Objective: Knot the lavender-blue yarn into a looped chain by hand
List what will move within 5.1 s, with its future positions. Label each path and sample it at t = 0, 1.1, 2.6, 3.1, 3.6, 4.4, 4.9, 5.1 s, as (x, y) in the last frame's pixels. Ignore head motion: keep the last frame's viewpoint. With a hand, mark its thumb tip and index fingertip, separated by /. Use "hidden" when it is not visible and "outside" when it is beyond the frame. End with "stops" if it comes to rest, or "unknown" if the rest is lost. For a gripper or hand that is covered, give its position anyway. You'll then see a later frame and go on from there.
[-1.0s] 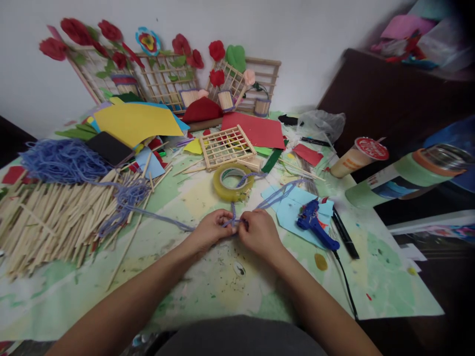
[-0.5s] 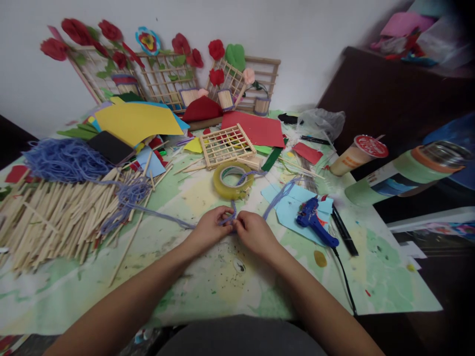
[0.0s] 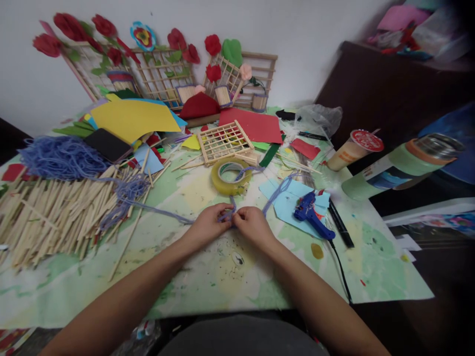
lavender-blue yarn strands: (232, 215) (235, 217) (232, 227) (230, 221) (236, 220) (231, 221) stops
left hand: (232, 221)/(235, 209) (235, 215)/(233, 210) (231, 214)/(230, 210) (233, 217)/(230, 210) (231, 217)/(229, 211) (235, 218)/(235, 214) (230, 218)/(235, 218) (231, 219)/(233, 220)
right hand: (236, 216)/(237, 226) (233, 219)/(233, 226) (267, 262)/(256, 267) (230, 221)/(231, 209) (307, 181)/(309, 181) (234, 212)/(235, 217) (234, 218)/(234, 221) (235, 217)/(237, 221)

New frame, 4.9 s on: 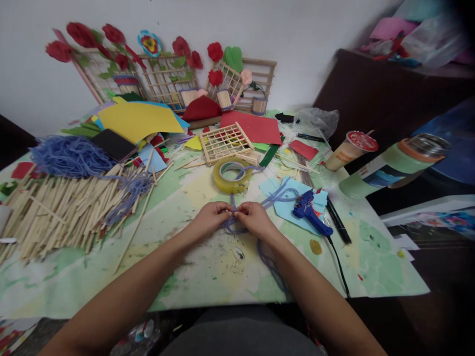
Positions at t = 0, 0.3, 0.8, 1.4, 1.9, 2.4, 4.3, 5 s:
lavender-blue yarn strands: (233, 217) (233, 215) (248, 217) (246, 215) (238, 213) (241, 214) (239, 216) (234, 219)
left hand: (231, 214)/(236, 215) (232, 215)/(234, 216) (251, 281)/(249, 283) (242, 355)/outside (244, 208)/(241, 212) (238, 208)/(235, 208) (163, 214)/(164, 191) (236, 209)/(229, 222)
right hand: (235, 214)/(235, 217) (236, 214)/(238, 218) (246, 202)/(249, 209) (247, 199)/(248, 205) (240, 213)/(240, 209) (246, 216)/(245, 210) (247, 218)/(243, 210) (238, 224)/(235, 216)

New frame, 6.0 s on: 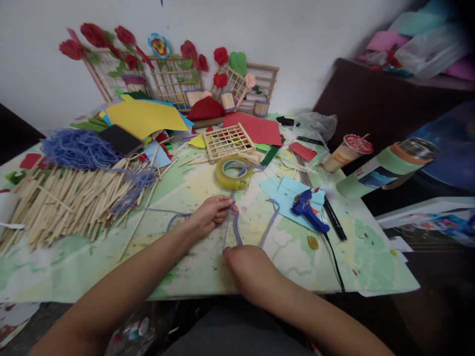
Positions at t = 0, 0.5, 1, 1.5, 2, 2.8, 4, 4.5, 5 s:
lavender-blue yarn strands: (233, 217) (231, 210) (230, 206) (239, 202) (237, 203) (236, 203) (238, 209) (236, 202) hidden
left hand: (236, 203)/(233, 205) (233, 203)/(230, 202) (232, 202)/(230, 201) (239, 195)/(238, 193) (238, 198)/(237, 195) (236, 201)/(239, 197) (235, 214)/(238, 219) (162, 232)/(156, 240) (185, 197)/(179, 194)
right hand: (235, 270)/(228, 267) (247, 166)/(250, 163) (252, 160)/(250, 161) (261, 145)/(258, 145) (238, 197)/(240, 199) (244, 196)/(243, 192) (240, 202)/(243, 206) unknown

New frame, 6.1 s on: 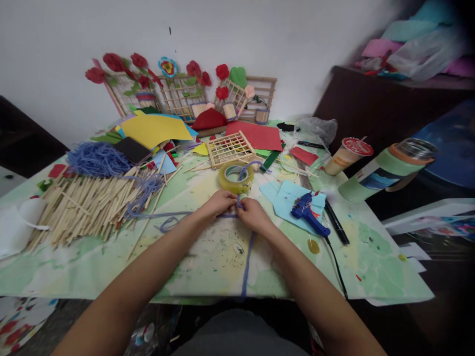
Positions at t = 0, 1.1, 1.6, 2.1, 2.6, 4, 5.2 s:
lavender-blue yarn strands: (237, 208) (232, 209) (227, 213) (228, 210) (229, 208) (236, 209) (236, 208)
left hand: (237, 203)/(236, 207) (239, 199)/(238, 205) (238, 197)/(232, 203) (237, 197)/(232, 203) (237, 198)/(232, 203) (236, 211)/(240, 211) (146, 242)/(139, 240)
right hand: (240, 208)/(239, 211) (231, 216)/(232, 220) (222, 290)/(229, 296) unknown

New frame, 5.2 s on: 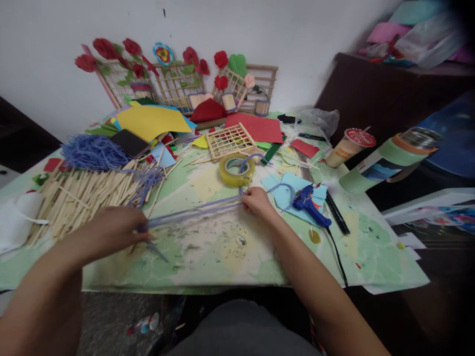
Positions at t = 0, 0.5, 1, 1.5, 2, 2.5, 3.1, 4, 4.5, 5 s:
left hand: (148, 234)/(141, 233) (240, 198)/(239, 201) (241, 194)/(239, 198) (240, 196)/(240, 198) (240, 197)/(238, 191) (240, 198)/(241, 192) (239, 198)/(241, 193) (239, 199)/(241, 194) (239, 201)/(237, 197) (237, 202)/(240, 197)
right hand: (245, 202)/(243, 205) (244, 200)/(245, 204) (244, 200)/(244, 203) (241, 198)/(244, 202) (235, 198)/(238, 206) (238, 197)/(239, 188) (246, 197)/(240, 191) (242, 196)/(241, 188) (242, 196)/(244, 202) (242, 198)/(243, 203)

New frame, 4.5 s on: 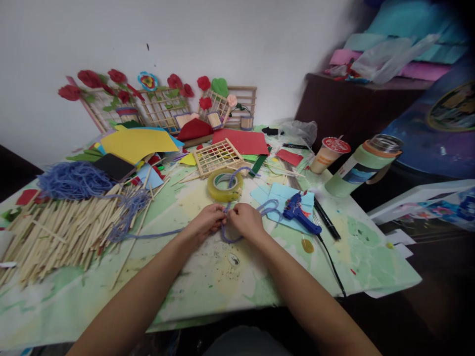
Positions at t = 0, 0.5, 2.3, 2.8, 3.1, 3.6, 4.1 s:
left hand: (229, 218)/(226, 213) (227, 219)/(229, 212) (234, 206)/(233, 209) (234, 209)/(227, 218) (233, 208)/(230, 211) (231, 213)/(230, 208) (231, 214)/(232, 207)
right hand: (232, 211)/(234, 217) (232, 213)/(233, 219) (235, 215)/(236, 219) (235, 216)/(235, 218) (232, 214)/(235, 217) (234, 210)/(234, 206) (231, 218)/(230, 205)

